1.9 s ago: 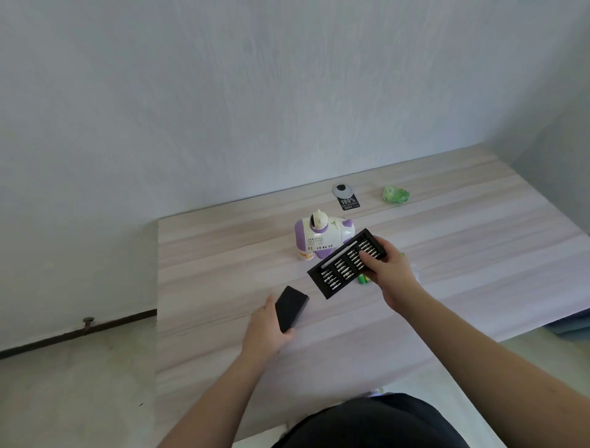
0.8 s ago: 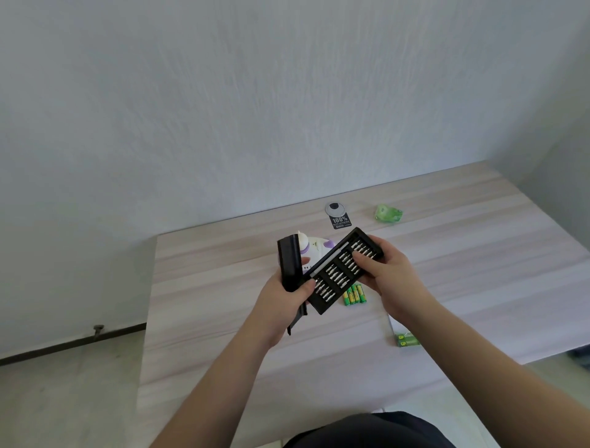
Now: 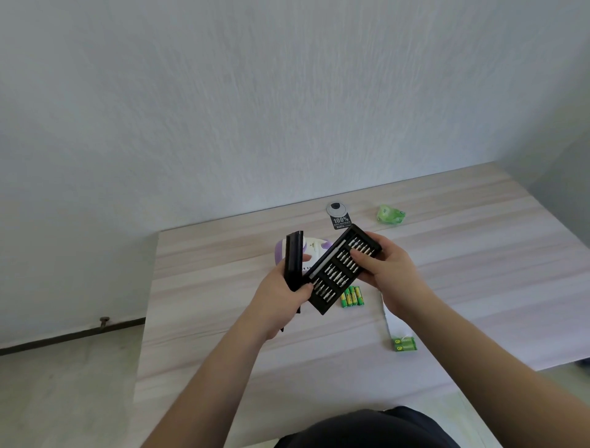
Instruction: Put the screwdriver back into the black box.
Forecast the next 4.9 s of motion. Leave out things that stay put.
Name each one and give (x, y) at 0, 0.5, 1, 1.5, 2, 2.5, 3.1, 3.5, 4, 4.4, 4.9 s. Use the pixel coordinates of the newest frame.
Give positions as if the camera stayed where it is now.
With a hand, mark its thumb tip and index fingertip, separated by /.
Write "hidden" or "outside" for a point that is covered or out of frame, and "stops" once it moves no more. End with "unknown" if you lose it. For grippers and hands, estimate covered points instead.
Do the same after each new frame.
black screwdriver bit tray: (341, 268) (338, 267) (339, 267) (344, 270) (341, 267) (349, 280) (368, 254) (366, 255) (366, 257) (366, 259) (361, 257)
black box sleeve: (293, 273) (287, 280) (289, 287) (291, 288) (291, 285) (290, 278) (299, 280) stops
left hand: (309, 283)/(313, 256) (314, 284)/(308, 261) (313, 292)/(312, 261) (315, 295)/(313, 265) (314, 294)/(312, 268) (311, 277)/(311, 256) (313, 299)/(293, 252) (310, 301)/(292, 253) stops
right hand: (352, 252)/(354, 235) (328, 274)/(341, 255) (324, 287)/(333, 261) (325, 291)/(330, 267) (326, 280)/(328, 261) (370, 248)/(360, 242) (397, 231)/(389, 226) (393, 231)/(386, 226) stops

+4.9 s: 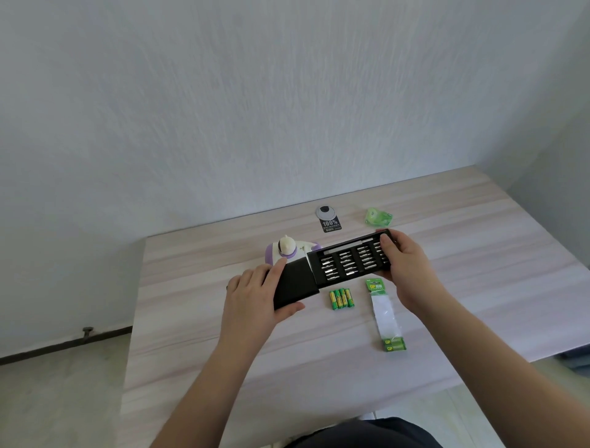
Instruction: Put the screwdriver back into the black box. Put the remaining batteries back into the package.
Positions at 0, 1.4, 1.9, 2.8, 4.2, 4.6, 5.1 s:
black screwdriver bit tray: (351, 260) (344, 257) (338, 263) (345, 267) hidden hidden hidden
black box sleeve: (287, 284) (286, 268) (291, 271) (287, 279) (293, 287) (288, 299) (287, 329)
left hand: (301, 303)/(280, 261) (307, 295)/(287, 252) (311, 295)/(292, 254) (255, 252)/(267, 253) (288, 292)/(289, 277) (289, 303)/(286, 295) (302, 327)/(301, 323)
right hand: (383, 236)/(372, 232) (369, 234)/(358, 231) (367, 240)/(351, 245) (362, 242)/(341, 252) (318, 272)/(328, 255) (320, 280)/(321, 270) (311, 302)/(318, 291)

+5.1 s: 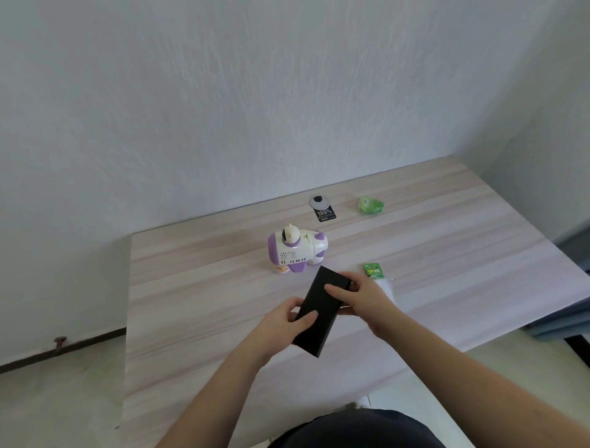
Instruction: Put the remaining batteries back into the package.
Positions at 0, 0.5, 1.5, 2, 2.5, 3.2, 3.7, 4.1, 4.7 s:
black box sleeve: (321, 310) (300, 328) (306, 327) (309, 313) stops
green battery blister package: (381, 285) (381, 285) (381, 285) (381, 285) (387, 294) (395, 286) (389, 270) stops
left hand: (317, 312)/(314, 308) (300, 327)/(296, 327) (301, 326)/(285, 331) (333, 308)/(330, 314) (389, 304)/(372, 297) (410, 308)/(383, 290) (378, 280)/(379, 271) (379, 270)/(379, 265) (381, 268)/(374, 267)
right hand: (325, 287)/(329, 277) (328, 313)/(333, 304) (374, 301)/(367, 304) (404, 284)/(401, 285) (401, 297)/(397, 295) (396, 293)/(399, 291) (392, 271)/(390, 271) (391, 264)/(387, 266) (393, 261)/(388, 267)

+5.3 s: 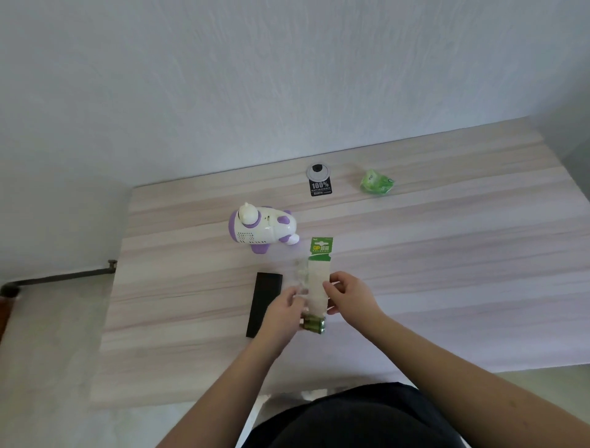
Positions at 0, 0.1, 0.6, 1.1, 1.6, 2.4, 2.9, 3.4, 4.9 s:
green battery blister package: (317, 285) (310, 288) (275, 291) (280, 295) (290, 291) (273, 289) (279, 283) (284, 276) (288, 282)
green and yellow AA battery: hidden hidden (321, 269) (337, 274) (325, 284) (270, 302) (280, 302) (293, 282) (290, 292)
left hand: (304, 297)/(312, 293) (297, 303)/(305, 301) (268, 301)/(275, 306) (271, 304)/(280, 308) (283, 295)/(291, 297) (262, 285)/(276, 296) (269, 283)/(278, 298) (275, 277)/(287, 287) (270, 272)/(296, 285)
right hand: (326, 284)/(322, 286) (320, 286)/(317, 289) (314, 274)/(320, 253) (329, 285)/(334, 263) (322, 291)/(330, 275) (271, 305)/(266, 288) (279, 299)/(280, 292) (295, 278)/(292, 275) (293, 293)/(297, 289)

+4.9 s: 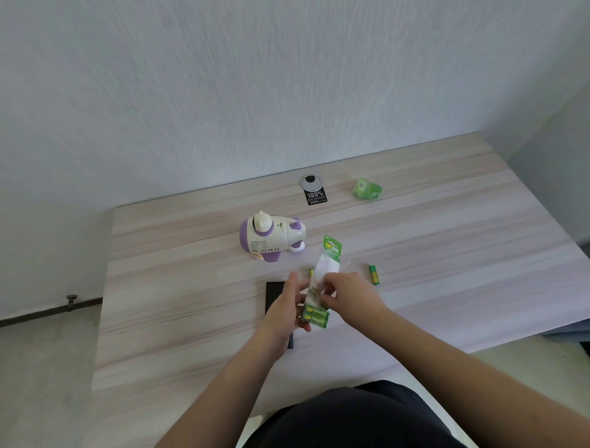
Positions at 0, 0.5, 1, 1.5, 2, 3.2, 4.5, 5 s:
green battery blister package: (323, 279) (321, 279) (318, 270) (325, 263) (335, 257) (315, 263) (312, 264) (315, 255)
green and yellow AA battery: (316, 293) (314, 301) (313, 293) (321, 287) (331, 282) (304, 297) (297, 294) (302, 283)
green and yellow AA battery: (374, 274) (374, 274) (377, 271) (378, 268) (383, 274) (318, 278) (300, 281) (315, 268)
left hand: (297, 275)/(324, 284) (307, 291)/(317, 289) (300, 284)/(309, 279) (302, 270)/(323, 278) (345, 287)/(339, 273) (320, 300)/(307, 278) (320, 297)/(296, 270) (320, 287)/(300, 270)
right hand: (320, 292)/(322, 289) (313, 296)/(313, 294) (345, 267)/(335, 266) (372, 272)/(384, 261) (376, 283)/(377, 279) (310, 282)/(312, 269) (300, 283)/(303, 288) (311, 273)/(308, 274)

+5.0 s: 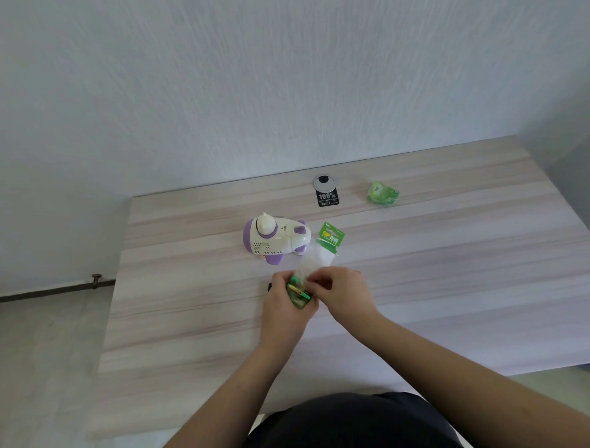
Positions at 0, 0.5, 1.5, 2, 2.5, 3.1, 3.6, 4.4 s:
green battery blister package: (315, 263) (326, 263) (298, 273) (299, 274) (304, 270) (291, 272) (289, 268) (275, 274)
green and yellow AA battery: (299, 292) (308, 291) (284, 300) (283, 302) (286, 301) (276, 302) (275, 299) (264, 305)
green and yellow AA battery: (302, 285) (311, 285) (289, 293) (288, 295) (291, 295) (279, 297) (278, 292) (266, 298)
green and yellow AA battery: hidden hidden (323, 281) (331, 284) (299, 290) (281, 291) (282, 286) (270, 291)
left hand: (317, 297)/(298, 278) (327, 299)/(309, 274) (300, 298)/(282, 289) (301, 302)/(283, 288) (305, 301)/(290, 280) (295, 301)/(282, 290) (293, 295)/(280, 286) (282, 301)/(271, 292)
right hand: (309, 283)/(306, 283) (317, 285)/(310, 285) (324, 278)/(330, 273) (331, 290)/(334, 280) (305, 294)/(303, 283) (286, 289)/(282, 284) (325, 264)/(320, 263) (333, 299)/(325, 289)

